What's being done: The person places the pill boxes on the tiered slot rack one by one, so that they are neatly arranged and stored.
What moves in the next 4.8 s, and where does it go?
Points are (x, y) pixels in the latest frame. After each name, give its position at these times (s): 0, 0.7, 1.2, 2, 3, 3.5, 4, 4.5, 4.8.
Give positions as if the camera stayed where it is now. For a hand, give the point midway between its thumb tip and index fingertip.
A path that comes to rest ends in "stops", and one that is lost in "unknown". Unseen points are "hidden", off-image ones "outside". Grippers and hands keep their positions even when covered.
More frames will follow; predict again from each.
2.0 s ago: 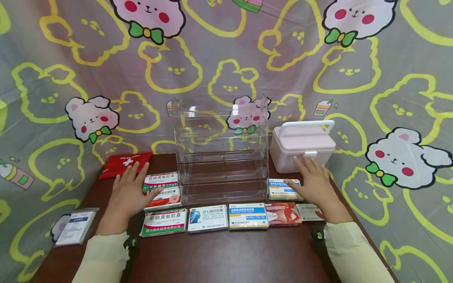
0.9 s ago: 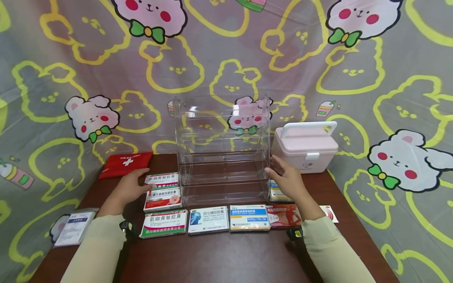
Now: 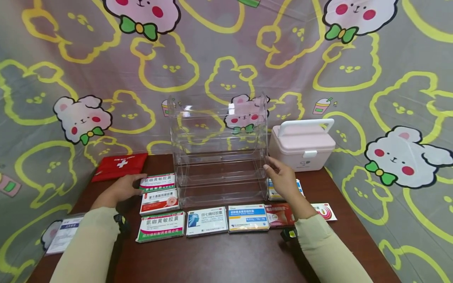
white, green and magenta pill box: (158, 183) (158, 183) (156, 181) (153, 180) (138, 147) (160, 110) (205, 95) (220, 93) (229, 97)
left hand: (144, 184) (145, 185) (144, 183) (138, 180) (119, 153) (139, 118) (184, 95) (202, 89) (211, 91)

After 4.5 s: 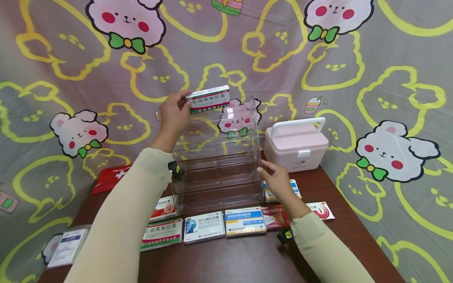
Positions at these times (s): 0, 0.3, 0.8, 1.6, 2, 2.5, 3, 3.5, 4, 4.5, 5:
white, green and magenta pill box: (208, 99) (218, 102) (225, 106) (229, 106) stops
white and red pill box: (165, 208) (165, 208) (165, 208) (165, 208) (165, 208) (165, 208) (165, 208) (153, 205) (154, 204) (149, 199) (145, 194)
left hand: (190, 96) (199, 98) (207, 100) (210, 99) (195, 106) (159, 153) (146, 205) (144, 209) (146, 208) (140, 205) (132, 197)

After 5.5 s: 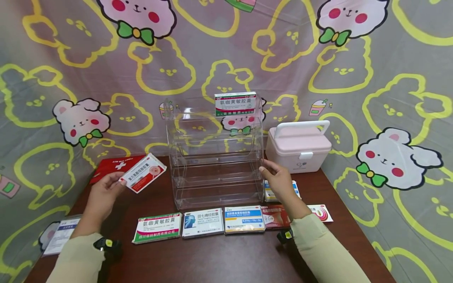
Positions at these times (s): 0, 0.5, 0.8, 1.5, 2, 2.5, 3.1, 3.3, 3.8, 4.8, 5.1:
white and red pill box: (143, 173) (140, 139) (159, 114) (189, 81) (187, 89) (188, 97) (189, 103) stops
left hand: (124, 176) (121, 145) (139, 120) (168, 89) (166, 89) (167, 93) (169, 95) (170, 95) (170, 95) (141, 132) (144, 180)

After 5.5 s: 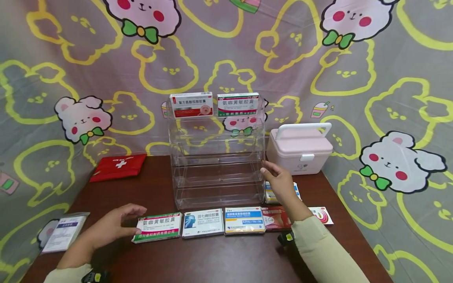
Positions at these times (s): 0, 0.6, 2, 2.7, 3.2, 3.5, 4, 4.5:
white, green and magenta pill box: (158, 227) (158, 227) (147, 220) (147, 192) (189, 144) (201, 124) (203, 121) (200, 127)
left hand: (143, 221) (145, 228) (129, 216) (126, 188) (166, 144) (179, 122) (182, 116) (181, 120)

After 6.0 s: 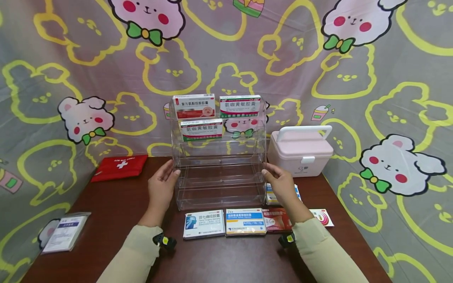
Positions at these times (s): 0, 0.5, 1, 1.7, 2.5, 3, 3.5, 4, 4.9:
white pill box with red swirl: (321, 217) (321, 217) (321, 217) (321, 217) (315, 218) (319, 219) (312, 200) (269, 153) (243, 121)
right hand: (263, 167) (264, 167) (270, 170) (320, 207) (322, 219) (330, 214) (324, 197) (288, 149) (256, 111)

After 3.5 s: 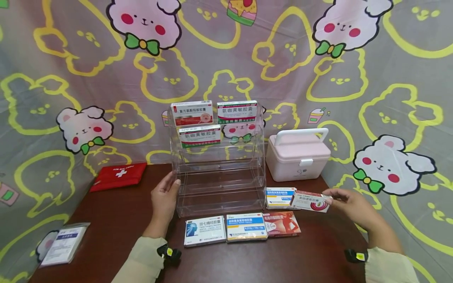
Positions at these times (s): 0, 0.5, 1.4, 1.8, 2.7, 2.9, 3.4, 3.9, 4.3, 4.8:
white pill box with red swirl: (311, 201) (267, 157) (240, 126) (237, 129) (235, 135) stops
right hand: (323, 198) (285, 151) (252, 115) (248, 119) (246, 127) (247, 127) (280, 169) (292, 191) (291, 192) (291, 195)

